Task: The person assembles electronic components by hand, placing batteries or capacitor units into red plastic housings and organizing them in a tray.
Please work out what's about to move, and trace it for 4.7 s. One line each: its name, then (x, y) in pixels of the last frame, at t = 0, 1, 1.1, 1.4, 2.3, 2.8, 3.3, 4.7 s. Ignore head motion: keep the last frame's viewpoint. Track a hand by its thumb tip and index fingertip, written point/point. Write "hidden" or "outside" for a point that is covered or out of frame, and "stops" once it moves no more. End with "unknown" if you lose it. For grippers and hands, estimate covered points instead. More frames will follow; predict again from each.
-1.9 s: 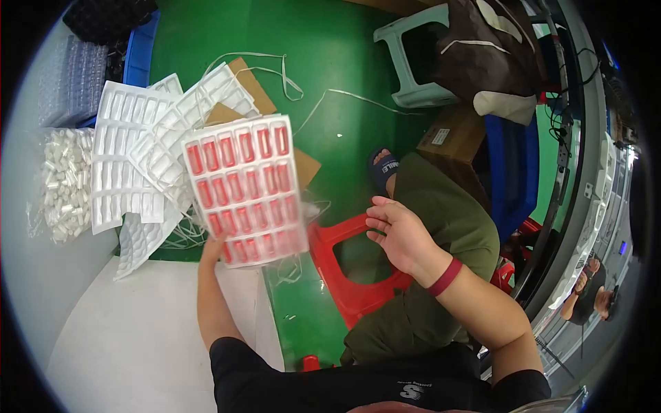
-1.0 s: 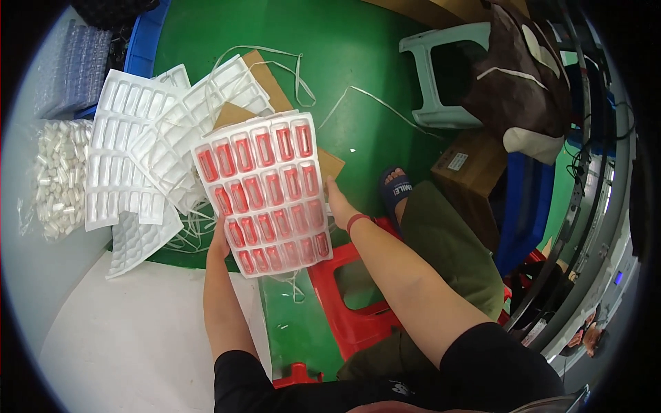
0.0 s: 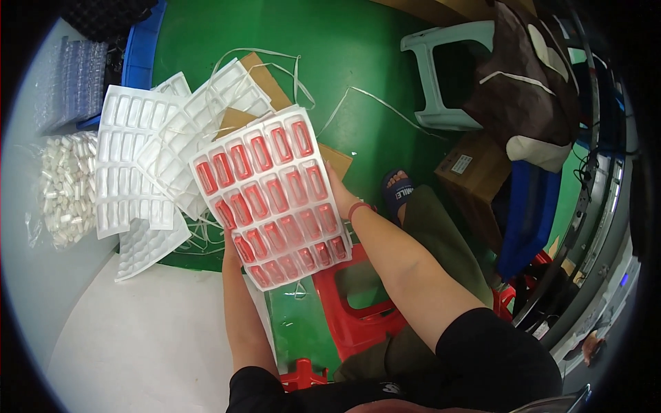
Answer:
white tray of red housings: (273, 201) (259, 295) (263, 299) (300, 323) hidden outside (495, 394) (494, 394)
red plastic housing: (301, 137) outside outside outside hidden hidden (546, 392) (550, 382)
red plastic housing: (281, 145) (177, 291) (187, 314) (332, 404) hidden outside (539, 387) (545, 401)
red plastic housing: (260, 153) (129, 288) (134, 303) (212, 381) hidden outside (530, 387) (540, 409)
red plastic housing: (241, 161) (107, 287) (111, 298) (152, 353) hidden outside (522, 392) outside
red plastic housing: (223, 169) (96, 285) (98, 292) (127, 334) hidden outside (513, 399) outside
red plastic housing: (207, 177) (88, 289) (91, 297) (113, 328) hidden outside (504, 410) outside
battery unit with circuit board: hidden hidden hidden hidden hidden hidden (562, 378) outside
left hand: (224, 223)/(242, 217) (199, 412)/(219, 356) outside/(220, 362) outside/(242, 380) unknown
right hand: (327, 160)/(302, 169) outside outside unknown

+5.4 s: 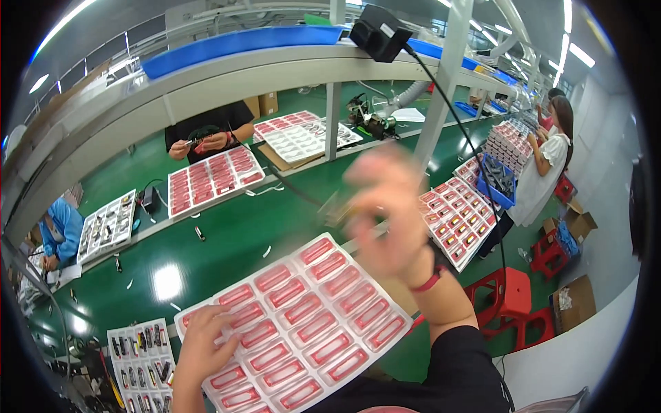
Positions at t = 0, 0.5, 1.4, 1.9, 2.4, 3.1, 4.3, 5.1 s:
red plastic housing: (198, 319) (198, 319) (198, 319) (200, 318) (215, 332) (226, 342) (224, 338) (193, 323)
battery unit with circuit board: (346, 210) (387, 25) (256, 327) (235, 302) (231, 320) (231, 338) (223, 340) (193, 323)
battery unit with circuit board: hidden hidden hidden hidden hidden (155, 337) (155, 337) (176, 313)
left hand: (237, 340)/(234, 323) (225, 359)/(221, 343) outside/(304, 403) (194, 326)/(191, 319) (199, 341)/(197, 322) (229, 358)/(221, 334) (213, 349)/(209, 328) (171, 315)/(171, 308)
right hand: (360, 207)/(363, 192) (393, 32)/(396, 25) (266, 326)/(257, 317) (244, 296)/(237, 293) (241, 312)/(233, 308) (238, 334)/(231, 331) (225, 334)/(212, 322) (191, 317)/(195, 314)

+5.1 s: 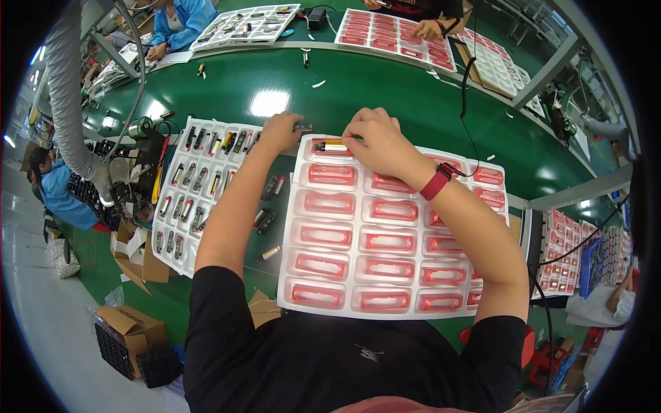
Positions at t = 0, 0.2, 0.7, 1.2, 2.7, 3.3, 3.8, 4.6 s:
red plastic housing: (332, 174) (332, 174) (337, 175) (343, 176) (351, 181) (347, 194) (322, 183) hidden
battery unit with circuit board: (303, 127) (300, 117) (354, 178) (373, 191) (355, 182) (332, 183) (317, 184) hidden
battery unit with circuit board: (271, 252) (271, 252) (271, 252) (271, 252) (271, 252) (271, 252) (271, 252) (335, 204)
left hand: (295, 126)/(299, 119) (295, 123)/(296, 120) (336, 186)/(347, 162) (346, 191)/(356, 180) (348, 197)/(358, 162) (331, 207)/(342, 180) (263, 220)/(260, 209) (337, 227)/(343, 190)
right hand: (348, 139)/(352, 139) (351, 143)/(348, 131) (369, 164)/(360, 156) (390, 183)/(385, 178) (380, 177)/(376, 167) (371, 200)/(360, 179) (338, 179)/(339, 175) (353, 202)/(345, 186)

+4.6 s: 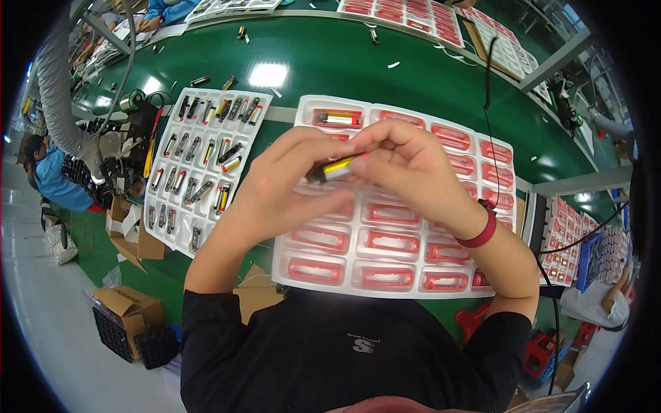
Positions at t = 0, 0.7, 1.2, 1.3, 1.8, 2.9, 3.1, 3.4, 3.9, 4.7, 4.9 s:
red plastic housing: (331, 171) (331, 171) (323, 149) (320, 138) (346, 142) (334, 176) (338, 184) (344, 168) (331, 180) (327, 171) (327, 171)
battery unit with circuit board: (336, 169) (355, 165) (370, 140) (365, 144) (350, 147) (335, 165) (340, 174) (335, 177) (329, 181) (325, 171) (325, 171)
battery unit with circuit board: (228, 83) (228, 83) (228, 83) (228, 83) (228, 83) (228, 83) (228, 83) (228, 83) (228, 83) (351, 141) (369, 154)
left hand: (338, 193)/(346, 150) (344, 172)/(353, 152) (315, 162)/(318, 133) (316, 158)/(319, 117) (343, 164)/(354, 128) (305, 179)/(301, 130) (316, 182)/(299, 135) (322, 169)/(318, 140) (269, 91)/(270, 78) (326, 141)/(342, 131) (320, 187)/(326, 171)
right hand: (358, 164)/(349, 145) (380, 164)/(373, 158) (404, 137)/(394, 123) (398, 141)/(388, 126) (370, 150)/(368, 131) (367, 175)/(356, 158) (371, 183)/(363, 169) (375, 175)/(368, 155) (354, 177)/(355, 173) (360, 153)/(349, 125) (375, 162)/(363, 143)

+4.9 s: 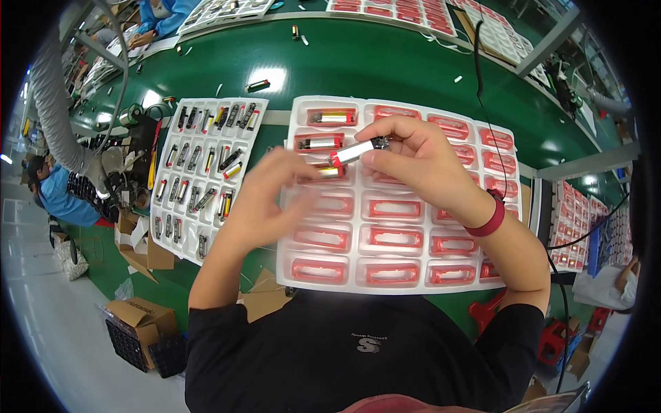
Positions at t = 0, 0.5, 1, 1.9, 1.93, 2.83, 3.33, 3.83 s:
red plastic housing: (326, 204) (308, 166) (331, 166) (331, 147) (335, 158) (346, 168) (319, 177) (309, 212)
battery unit with circuit board: (358, 151) (396, 139) (374, 156) (331, 167) (328, 166) (334, 176) hidden hidden
left hand: (314, 188)/(319, 171) (300, 165)/(315, 125) (343, 186)/(347, 152) (310, 166)/(332, 134) (312, 171)/(337, 139) (334, 175)/(347, 147) (294, 183)/(308, 150) (287, 218)/(303, 192)
right hand: (368, 158)/(354, 140) (396, 159)/(378, 120) (393, 145)/(378, 140) (371, 163)/(368, 141) (370, 163)/(368, 141) (367, 161)/(364, 137) (353, 174)/(333, 154) (335, 97)/(332, 95)

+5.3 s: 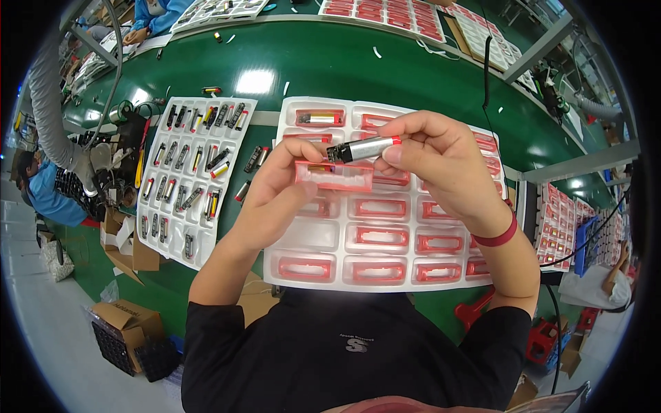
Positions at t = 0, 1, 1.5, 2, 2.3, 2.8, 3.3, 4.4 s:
red plastic housing: (334, 177) (330, 164) (323, 158) (329, 182) (309, 228) (300, 236) (300, 242) (300, 242)
battery unit with circuit board: (362, 149) (326, 165) (314, 162) (307, 194) (303, 210) (297, 235) (299, 242) (299, 242)
battery unit with circuit board: (212, 91) (212, 91) (212, 91) (212, 91) (212, 91) (249, 81) (294, 181) (322, 199)
left hand: (308, 185)/(322, 151) (295, 153)/(338, 141) (315, 164)/(335, 142) (305, 191)/(320, 162) (251, 128)/(262, 113) (248, 81)/(251, 74) (287, 192)/(296, 161) (300, 252)/(302, 241)
right hand: (393, 150)/(380, 132) (361, 163)/(358, 146) (353, 163)/(349, 142) (361, 180)/(347, 162) (338, 225)/(330, 217) (327, 234)/(329, 228) (331, 172)/(319, 156) (365, 182)/(351, 168)

